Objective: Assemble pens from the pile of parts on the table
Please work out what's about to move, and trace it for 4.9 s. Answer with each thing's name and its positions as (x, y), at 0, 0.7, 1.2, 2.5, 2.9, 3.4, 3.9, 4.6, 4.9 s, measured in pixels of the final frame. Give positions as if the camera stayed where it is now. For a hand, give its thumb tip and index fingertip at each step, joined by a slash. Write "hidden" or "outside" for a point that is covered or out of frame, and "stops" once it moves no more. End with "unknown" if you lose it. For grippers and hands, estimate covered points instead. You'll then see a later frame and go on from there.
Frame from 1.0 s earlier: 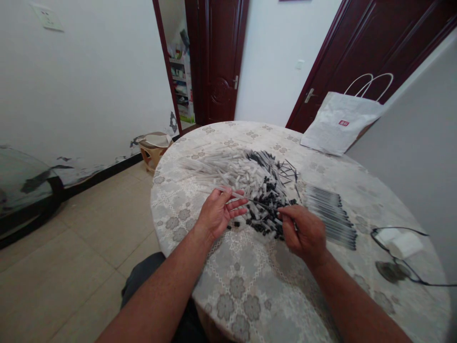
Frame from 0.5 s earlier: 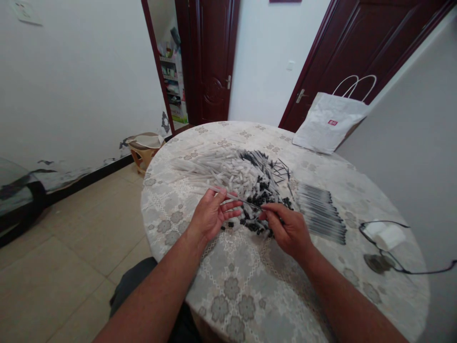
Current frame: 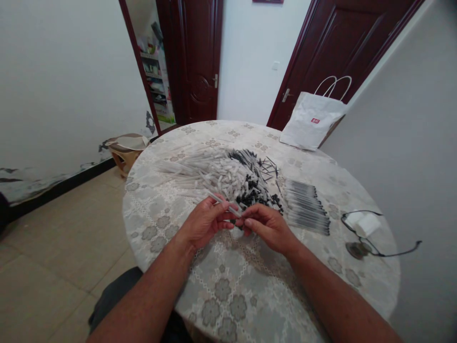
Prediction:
translucent pen barrel: (225, 205) (211, 196) (207, 195) (225, 201) (224, 202) (225, 203) stops
small black pen end cap: hidden hidden (266, 201) (245, 206) (244, 207) (243, 208) (244, 207) (245, 207) hidden
left hand: (230, 203)/(225, 204) (213, 192)/(212, 195) (212, 192)/(209, 192) (228, 201)/(223, 199) (230, 201)/(225, 201) (231, 201)/(226, 201) (232, 203)/(226, 201) (236, 206)/(229, 205) (236, 207)/(231, 206)
right hand: (246, 222)/(243, 220) (276, 196)/(274, 195) (268, 206)/(266, 203) (248, 210)/(248, 207) (245, 212)/(247, 209) (244, 214)/(243, 210) (244, 212)/(243, 207) (246, 212)/(244, 208) (249, 212)/(246, 220)

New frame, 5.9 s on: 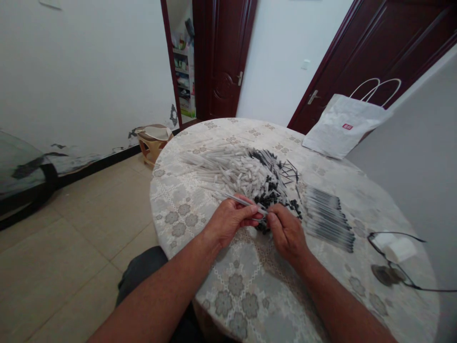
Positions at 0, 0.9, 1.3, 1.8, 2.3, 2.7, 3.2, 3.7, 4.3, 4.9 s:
translucent pen barrel: (248, 205) (249, 204) (249, 205) (249, 205) (265, 200) (266, 202) (264, 202) (265, 197) (254, 201) (246, 199)
small clear pen tip: hidden hidden hidden hidden hidden (224, 204) (234, 195) (234, 185) stops
left hand: (261, 208)/(253, 207) (260, 206)/(252, 207) (261, 208)/(254, 208) (259, 207)/(255, 209) (219, 205)/(222, 203) (223, 212)/(225, 212) (233, 195)/(232, 189) (232, 189)/(233, 187) (233, 190)/(234, 189) (234, 184)/(234, 183)
right hand: (270, 216)/(268, 224) (269, 217)/(267, 220) (269, 216)/(267, 224) (266, 217)/(263, 216) (284, 208)/(284, 204) (284, 210)/(284, 206) (286, 209)/(281, 203) (287, 207)/(283, 202) (272, 217)/(269, 211) (263, 221)/(255, 208)

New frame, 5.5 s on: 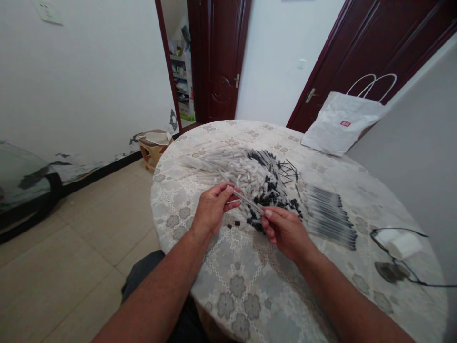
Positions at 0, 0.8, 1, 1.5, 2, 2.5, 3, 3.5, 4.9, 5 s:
translucent pen barrel: (248, 202) (248, 200) (247, 198) (263, 214) (323, 196) hidden hidden hidden hidden hidden
left hand: (234, 187)/(235, 188) (236, 186)/(234, 186) (237, 186)/(235, 186) (251, 206)/(249, 205) (226, 200)/(227, 199) (225, 209)/(229, 207) (227, 206)/(229, 201) (232, 205)/(232, 205) (203, 191)/(206, 185) (203, 192)/(206, 187)
right hand: (264, 211)/(259, 211) (265, 207)/(261, 213) (265, 207)/(259, 213) (279, 218)/(273, 217) (329, 197)/(326, 197) (329, 201)/(322, 198) (311, 195)/(309, 192) (307, 202)/(303, 199) (295, 205)/(300, 206) (297, 203)/(302, 204)

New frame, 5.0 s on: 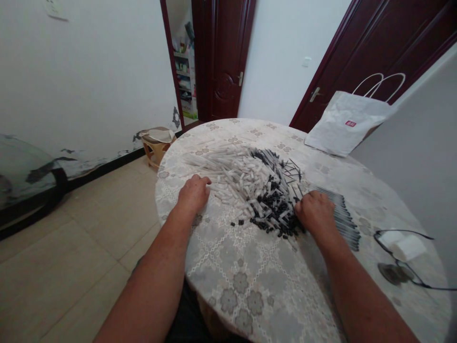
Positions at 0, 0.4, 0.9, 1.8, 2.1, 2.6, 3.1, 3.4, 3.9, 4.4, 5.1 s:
translucent pen barrel: (216, 189) (217, 191) (228, 187) (239, 187) (244, 188) (256, 198) (262, 204) (255, 201) (223, 186) (220, 184) (251, 200)
black ink refill: (297, 199) (298, 195) (302, 190) (281, 196) (276, 195) (271, 203) hidden hidden hidden hidden hidden
small black pen end cap: (233, 224) (233, 224) (233, 224) (233, 224) (233, 224) (233, 224) (233, 224) (233, 224) (233, 224) (237, 222) (267, 206)
left hand: (207, 190)/(210, 184) (209, 193)/(211, 191) (221, 190)/(222, 191) (230, 178)/(227, 186) (232, 179)/(229, 188) (247, 190)/(243, 193) (260, 203)/(259, 201) (255, 197)/(257, 201) (224, 178)/(228, 185) (226, 180)/(225, 186) (254, 197)/(250, 198)
right hand: (300, 203)/(305, 204) (301, 203)/(303, 205) (312, 196)/(310, 197) (300, 197)/(295, 198) (299, 198)/(294, 199) (282, 204)/(276, 203) (284, 206)/(266, 202) (269, 215)/(261, 201) (243, 228)/(236, 223) (242, 224)/(238, 226) (269, 210)/(269, 207)

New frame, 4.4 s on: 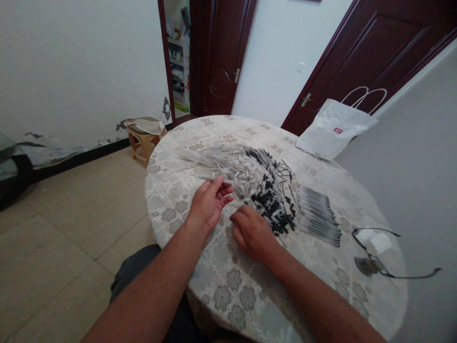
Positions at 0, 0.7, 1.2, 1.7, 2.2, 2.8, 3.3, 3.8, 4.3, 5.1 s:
translucent pen barrel: (218, 181) (248, 198) (247, 198) (248, 200) (249, 201) stops
small black pen end cap: (232, 220) (263, 205) (263, 206) (264, 207) hidden hidden hidden hidden hidden hidden
left hand: (224, 177)/(222, 183) (251, 195)/(247, 197) (252, 196)/(246, 196) (253, 200)/(248, 197) (256, 202)/(251, 200) (257, 205)/(252, 203) (259, 206)/(254, 206) stops
right hand: (237, 222)/(233, 224) (265, 209)/(264, 206) (264, 210)/(263, 207) (264, 211)/(265, 208) (269, 208)/(263, 216) (268, 212)/(264, 223) (267, 215)/(265, 222) (267, 217)/(265, 217) (267, 218)/(265, 217) (270, 217)/(266, 227)

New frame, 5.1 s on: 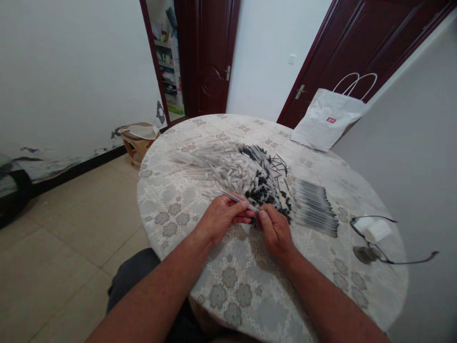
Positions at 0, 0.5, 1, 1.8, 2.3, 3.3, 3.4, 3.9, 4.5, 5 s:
translucent pen barrel: (241, 202) (242, 201) (251, 196) (251, 199) (242, 202) (240, 201) (240, 201) (240, 202) (250, 206) (309, 187)
small clear pen tip: hidden hidden hidden (214, 199) (221, 185) (225, 189) (225, 189) hidden hidden hidden
left hand: (251, 203)/(246, 204) (240, 206)/(241, 209) (213, 203)/(218, 200) (211, 207)/(214, 206) (219, 186)/(222, 184) (225, 185)/(225, 184) (226, 185)/(225, 184) (228, 185)/(227, 185) (245, 201)/(244, 200) (207, 190)/(208, 184)
right hand: (262, 213)/(260, 223) (257, 215)/(255, 215) (265, 210)/(264, 207) (264, 212)/(262, 208) (260, 216)/(258, 213) (256, 219)/(250, 211) (255, 220)/(249, 210) (254, 217)/(249, 214) (258, 217)/(255, 215) (314, 187)/(311, 186)

